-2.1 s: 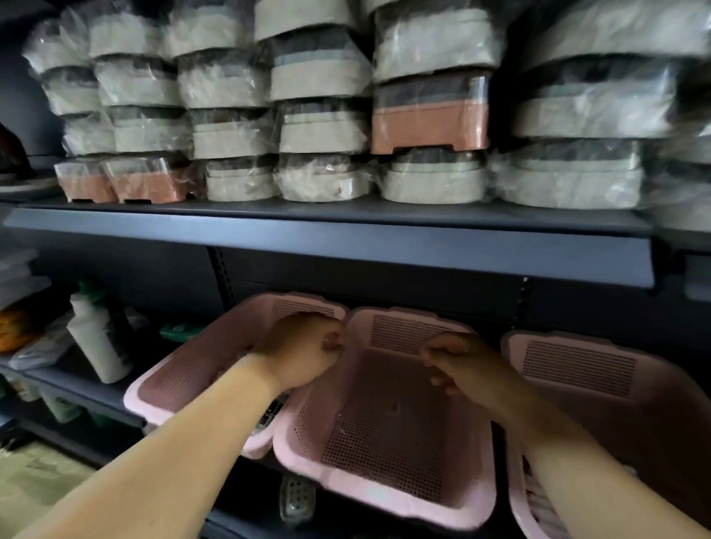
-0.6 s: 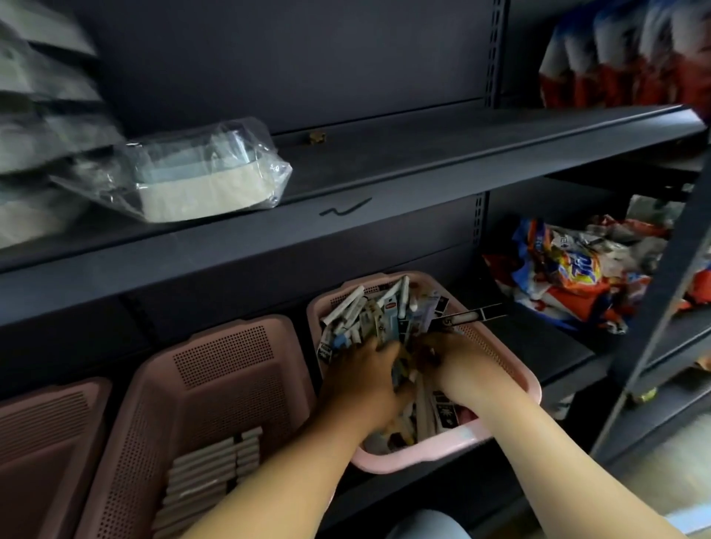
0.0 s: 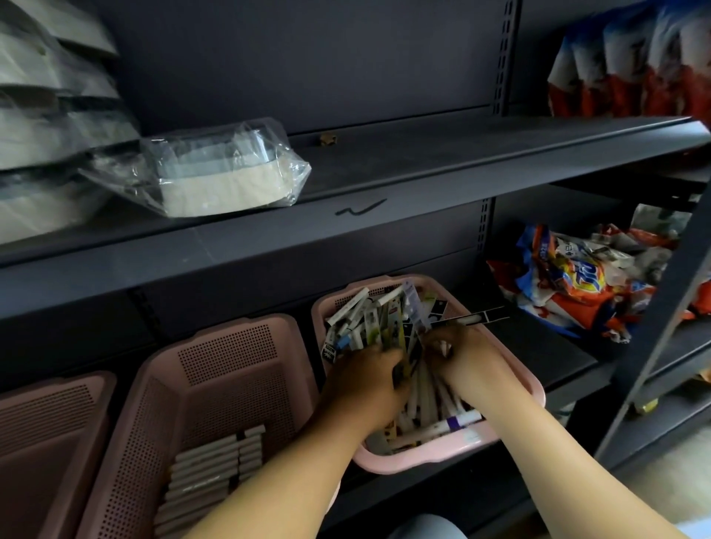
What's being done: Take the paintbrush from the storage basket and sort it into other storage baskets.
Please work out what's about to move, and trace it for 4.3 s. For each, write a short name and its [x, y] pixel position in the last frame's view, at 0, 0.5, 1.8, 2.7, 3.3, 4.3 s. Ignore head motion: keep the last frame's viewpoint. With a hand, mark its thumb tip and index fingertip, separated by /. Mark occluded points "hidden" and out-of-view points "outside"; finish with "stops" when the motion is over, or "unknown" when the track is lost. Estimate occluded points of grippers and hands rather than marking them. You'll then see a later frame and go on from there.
light blue packet with red logo: [398, 321] [402, 315] outside outside outside outside
slim lavender-white packet: [418, 313] [431, 309] outside outside outside outside
left hand: [409, 375]/[409, 362] [390, 355]/[400, 344] outside outside outside outside
right hand: [422, 352]/[425, 345] [441, 333]/[444, 315] outside outside outside outside

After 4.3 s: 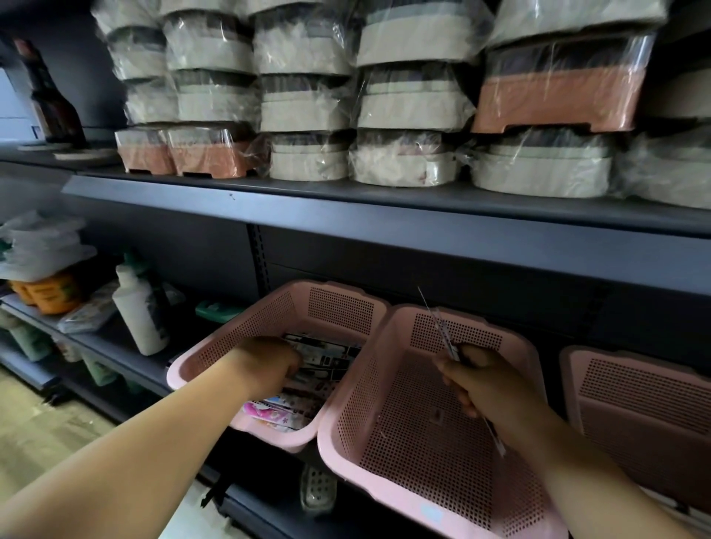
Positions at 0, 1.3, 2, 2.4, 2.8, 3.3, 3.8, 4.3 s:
slim lavender-white packet: [455, 358] [429, 361] [339, 288] [339, 349] hidden hidden hidden hidden
left hand: [278, 375]/[290, 376] [303, 348]/[308, 350] [340, 269]/[347, 274] [325, 340]/[338, 344] [484, 354]/[489, 346] outside outside outside
right hand: [435, 358]/[433, 370] [422, 355]/[414, 372] [405, 340]/[397, 351] [431, 351]/[424, 362] [551, 362]/[545, 370] outside outside outside

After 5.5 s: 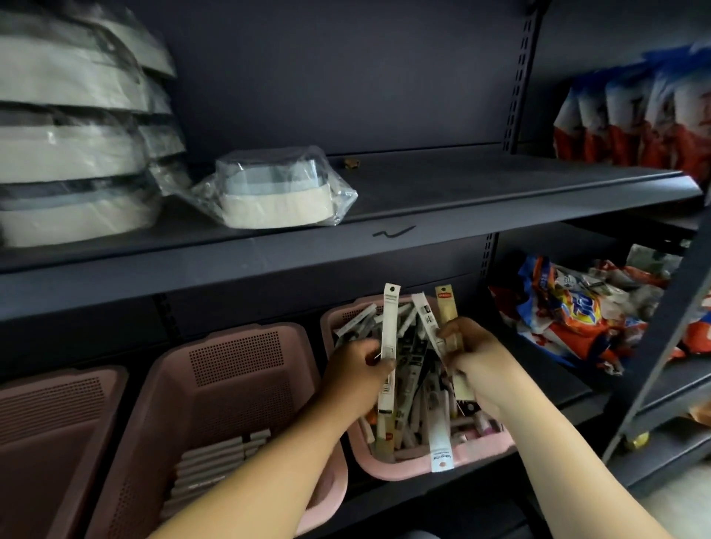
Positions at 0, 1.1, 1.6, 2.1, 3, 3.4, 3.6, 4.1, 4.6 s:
slim packet with black front and white back: [389, 350] outside outside outside outside hidden hidden hidden hidden
slim packet with white and black ends: [439, 347] [55, 434] outside outside outside outside outside outside outside
yellow packet with red logo: [454, 342] [90, 373] outside outside outside outside outside outside outside
left hand: [392, 355]/[397, 351] outside outside outside outside outside outside outside outside
right hand: [451, 369]/[436, 345] outside outside outside outside outside outside outside outside

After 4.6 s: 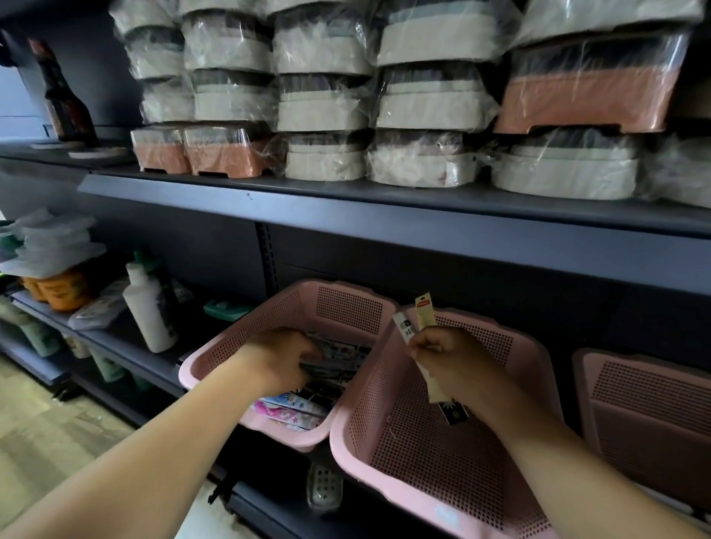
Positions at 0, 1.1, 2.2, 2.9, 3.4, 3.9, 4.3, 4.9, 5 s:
slim packet with white and black ends: [430, 368] [318, 375] hidden hidden hidden hidden hidden hidden hidden
yellow packet with red logo: [431, 348] [430, 344] [289, 313] [292, 384] stops
left hand: [305, 375]/[322, 366] [309, 371]/[309, 369] [295, 295]/[303, 305] [313, 322]/[323, 323] [427, 329]/[425, 326] outside outside outside outside
right hand: [410, 346]/[401, 353] [423, 353]/[407, 361] [402, 370]/[392, 375] [439, 363]/[433, 369] [539, 366]/[533, 371] outside outside outside outside

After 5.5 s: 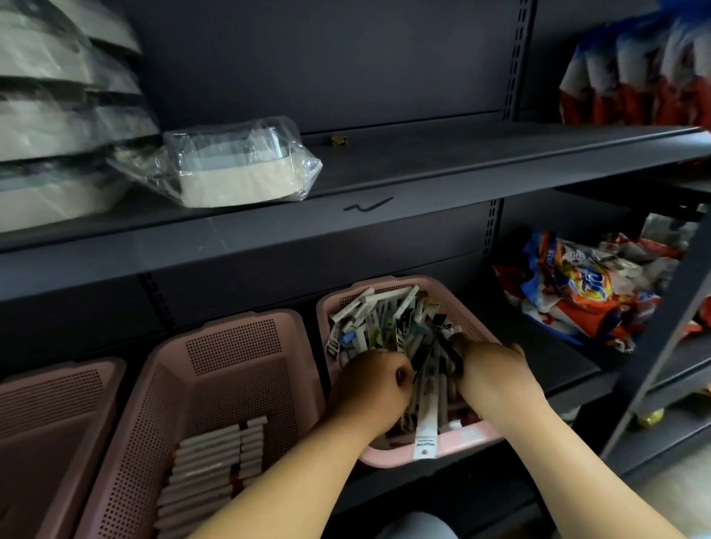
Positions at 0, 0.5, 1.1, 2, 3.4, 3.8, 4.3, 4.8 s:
black and white printed packet: [407, 372] [398, 366] [343, 334] outside outside outside outside outside
long white packet with round logo: [427, 409] [424, 410] [405, 347] outside outside outside outside outside
slim black packet: [444, 347] [426, 352] [400, 286] outside outside outside stops
left hand: [406, 371]/[415, 371] [399, 360]/[413, 354] [337, 336]/[355, 333] outside outside outside outside outside
right hand: [458, 369]/[446, 329] [420, 378]/[431, 389] [397, 310]/[391, 309] outside outside outside stops

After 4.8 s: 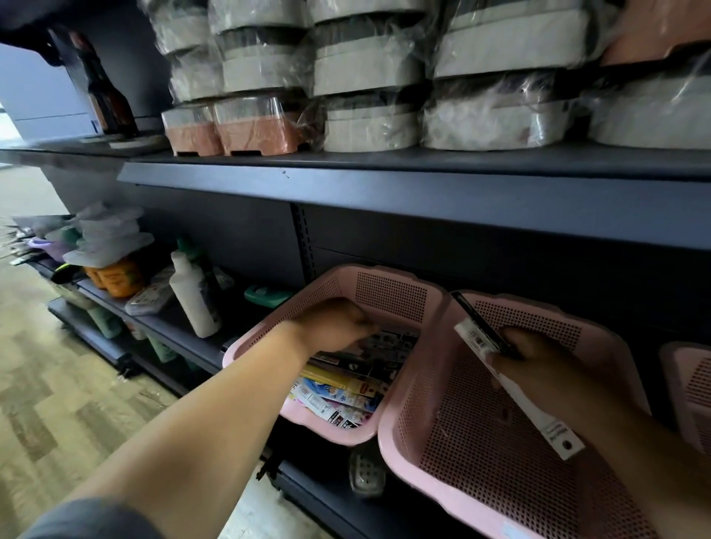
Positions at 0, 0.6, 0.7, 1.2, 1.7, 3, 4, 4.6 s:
long white packet with round logo: [518, 388] [449, 364] [436, 356] [346, 358] hidden hidden hidden hidden
slim black packet: [487, 328] [431, 304] [427, 304] [461, 314] [428, 315] hidden hidden hidden
left hand: [376, 328]/[372, 341] [423, 317]/[431, 321] [412, 313]/[418, 316] [323, 343]/[318, 351] [431, 315]/[431, 325] outside outside outside
right hand: [483, 349]/[476, 353] [422, 326]/[417, 330] [421, 325]/[417, 334] [454, 334]/[454, 352] [413, 349]/[418, 343] outside outside unknown

